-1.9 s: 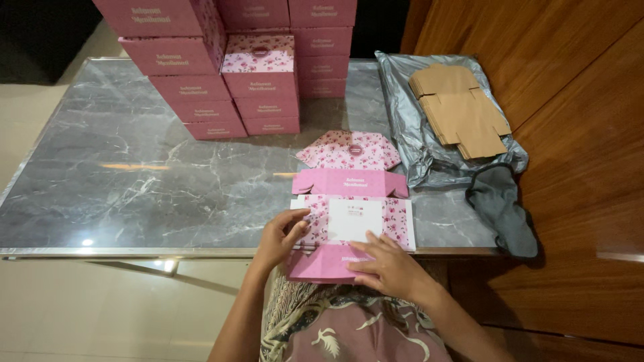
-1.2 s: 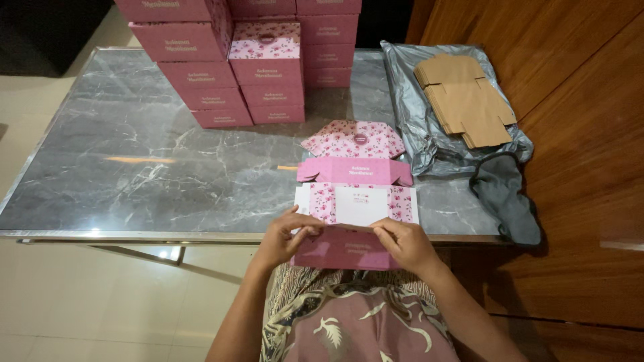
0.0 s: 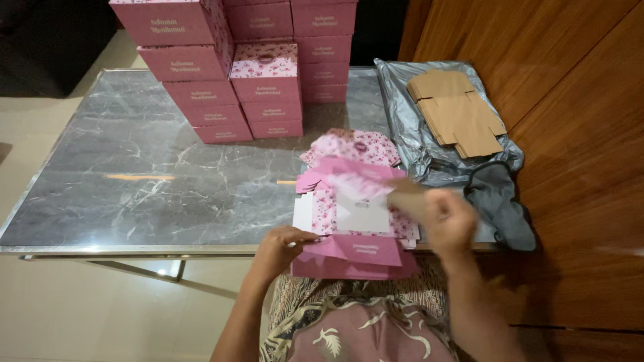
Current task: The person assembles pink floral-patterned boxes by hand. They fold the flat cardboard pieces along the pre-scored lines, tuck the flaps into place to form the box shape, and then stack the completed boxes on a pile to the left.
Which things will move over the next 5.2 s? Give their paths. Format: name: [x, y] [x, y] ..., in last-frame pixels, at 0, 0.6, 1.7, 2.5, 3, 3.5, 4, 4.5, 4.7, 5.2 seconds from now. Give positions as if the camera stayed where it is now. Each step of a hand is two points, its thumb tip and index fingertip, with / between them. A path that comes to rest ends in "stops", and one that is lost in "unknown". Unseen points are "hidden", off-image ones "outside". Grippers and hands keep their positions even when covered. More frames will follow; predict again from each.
pink floral cardboard box: [370, 183] [365, 202] [357, 200] [356, 187] [356, 187] [356, 187] [357, 205] [350, 191] [349, 187] [344, 186]
left hand: [303, 246]/[315, 235] [300, 241]/[316, 222] [296, 225]/[309, 227] [312, 185]/[315, 176] [368, 261]/[349, 211] [329, 243]/[313, 196] [312, 230]/[316, 194] [315, 224]/[319, 224] [310, 214]/[311, 218] [313, 212]/[301, 198]
right hand: [430, 197]/[430, 199] [436, 221]/[437, 217] [397, 261]/[396, 249] [385, 222]/[376, 211] [356, 233]/[347, 209] [377, 240]/[390, 200] [410, 261]/[411, 258] [399, 184]/[410, 168] [386, 195]/[392, 180] [336, 249]/[328, 210]

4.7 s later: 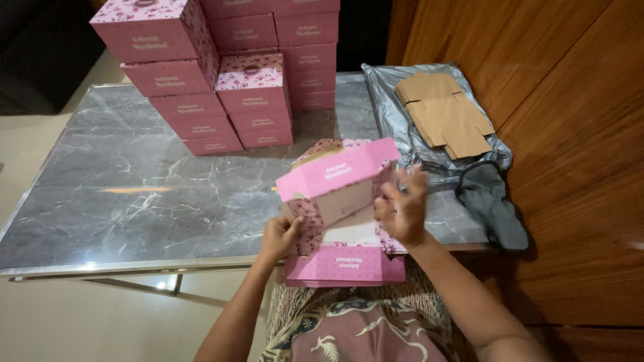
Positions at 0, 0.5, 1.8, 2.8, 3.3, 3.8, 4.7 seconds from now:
pink floral cardboard box: [339, 191] [335, 190] [348, 205] [350, 244] [353, 264] [352, 248] [350, 233]
left hand: [302, 220]/[304, 224] [304, 218]/[292, 205] [304, 245]/[306, 240] [305, 249]/[311, 238] [301, 248]/[311, 236] [302, 245]/[312, 233] [304, 253]/[270, 213]
right hand: [375, 198]/[380, 183] [329, 254]/[319, 216] [358, 174]/[351, 148] [355, 257]/[330, 221] [351, 265]/[328, 235] [353, 175]/[333, 163] [446, 228]/[430, 207]

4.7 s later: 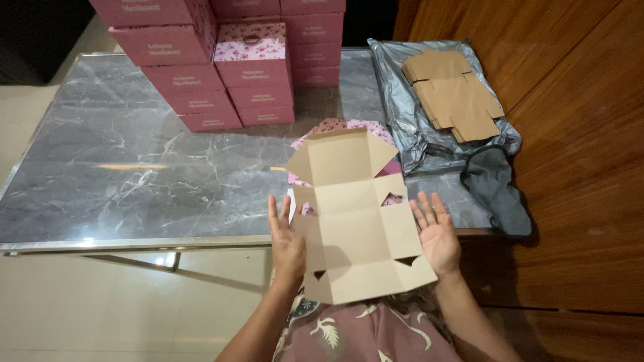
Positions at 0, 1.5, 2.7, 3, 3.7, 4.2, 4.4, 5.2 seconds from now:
pink floral cardboard box: [352, 219] [338, 173] [341, 175] [338, 175] [337, 175] [336, 179] [333, 179] [332, 187]
left hand: [304, 239]/[269, 197] [319, 182]/[317, 161] [340, 186]/[332, 188] [339, 187]/[335, 192] [345, 201]/[345, 203] [329, 195]/[340, 206] [325, 189]/[332, 189] [347, 189]/[353, 199]
right hand: [450, 216]/[434, 193] [365, 230]/[361, 206] [379, 218]/[382, 214] [380, 208]/[386, 207] [374, 214]/[382, 199] [400, 180]/[402, 164] [399, 179]/[394, 168] [393, 204]/[398, 205]

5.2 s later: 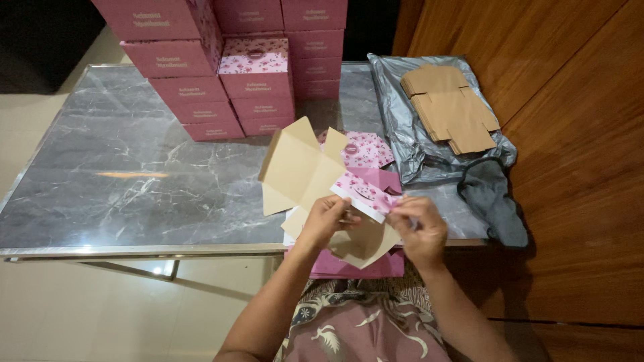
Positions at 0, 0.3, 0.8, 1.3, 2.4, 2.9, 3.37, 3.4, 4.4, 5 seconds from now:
pink floral cardboard box: [332, 196] [334, 194] [340, 188] [364, 179] [356, 173] [352, 172] [337, 178] [338, 179] [346, 184] [334, 180]
left hand: [347, 198]/[353, 208] [353, 202]/[358, 214] [373, 208]/[380, 210] [347, 198]/[345, 196] [349, 198]/[355, 194] [343, 208]/[350, 195] [347, 223]/[347, 209] [347, 225]/[347, 210] [309, 177]/[322, 166] [321, 186]/[347, 186]
right hand: [391, 214]/[397, 214] [373, 226]/[378, 224] [373, 221]/[377, 198] [392, 198]/[405, 174] [382, 191]/[386, 186] [365, 205]/[370, 202] [362, 222]/[360, 213] [363, 222]/[360, 212] [379, 227]/[371, 198] [367, 225]/[368, 184]

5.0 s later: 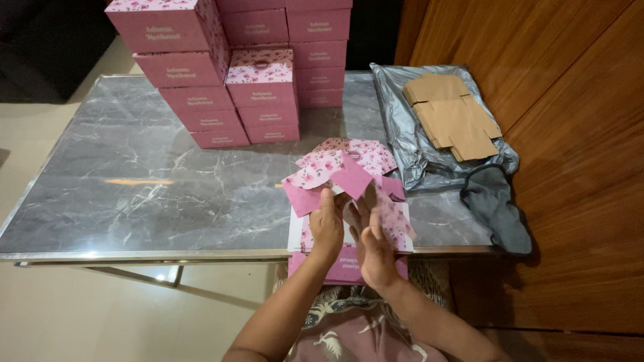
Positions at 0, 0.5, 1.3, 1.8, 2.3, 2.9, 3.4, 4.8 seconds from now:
pink floral cardboard box: [337, 186] [339, 187] [335, 183] [345, 190] [349, 188] [341, 204] stops
left hand: [324, 192]/[349, 192] [336, 200]/[344, 198] [345, 203]/[353, 193] [374, 220]/[372, 204] [314, 229]/[309, 218] [323, 209]/[308, 178] [314, 197]/[301, 177] [307, 192]/[303, 176]
right hand: [370, 230]/[371, 191] [390, 192]/[368, 187] [370, 196]/[375, 192] [369, 194]/[368, 187] [381, 224]/[381, 182] [390, 205]/[383, 191] [392, 194]/[391, 179] [366, 208]/[376, 181]

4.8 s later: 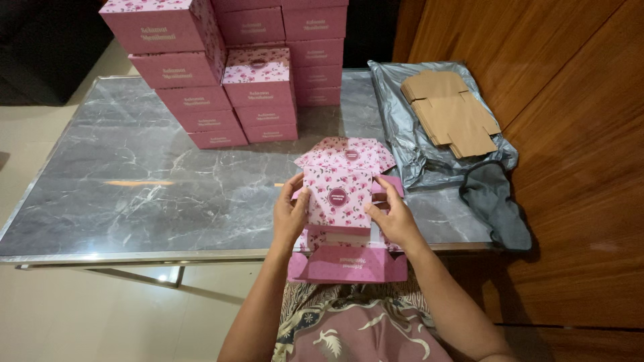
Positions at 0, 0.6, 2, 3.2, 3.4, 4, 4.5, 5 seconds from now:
pink floral cardboard box: [338, 198] [338, 201] [358, 208] [343, 207] [342, 207] [335, 208] [341, 204] [345, 201]
left hand: [306, 191]/[302, 174] [308, 191]/[304, 179] [347, 232]/[317, 175] [319, 209]/[310, 177] [319, 211]/[310, 177] [317, 213]/[300, 174] [323, 216]/[300, 172] [326, 211]/[304, 176]
right hand: [366, 206]/[376, 178] [366, 208]/[376, 180] [387, 214]/[394, 199] [365, 216]/[366, 202] [362, 216]/[364, 203] [353, 223]/[352, 205] [350, 218]/[352, 203] [372, 208]/[377, 200]

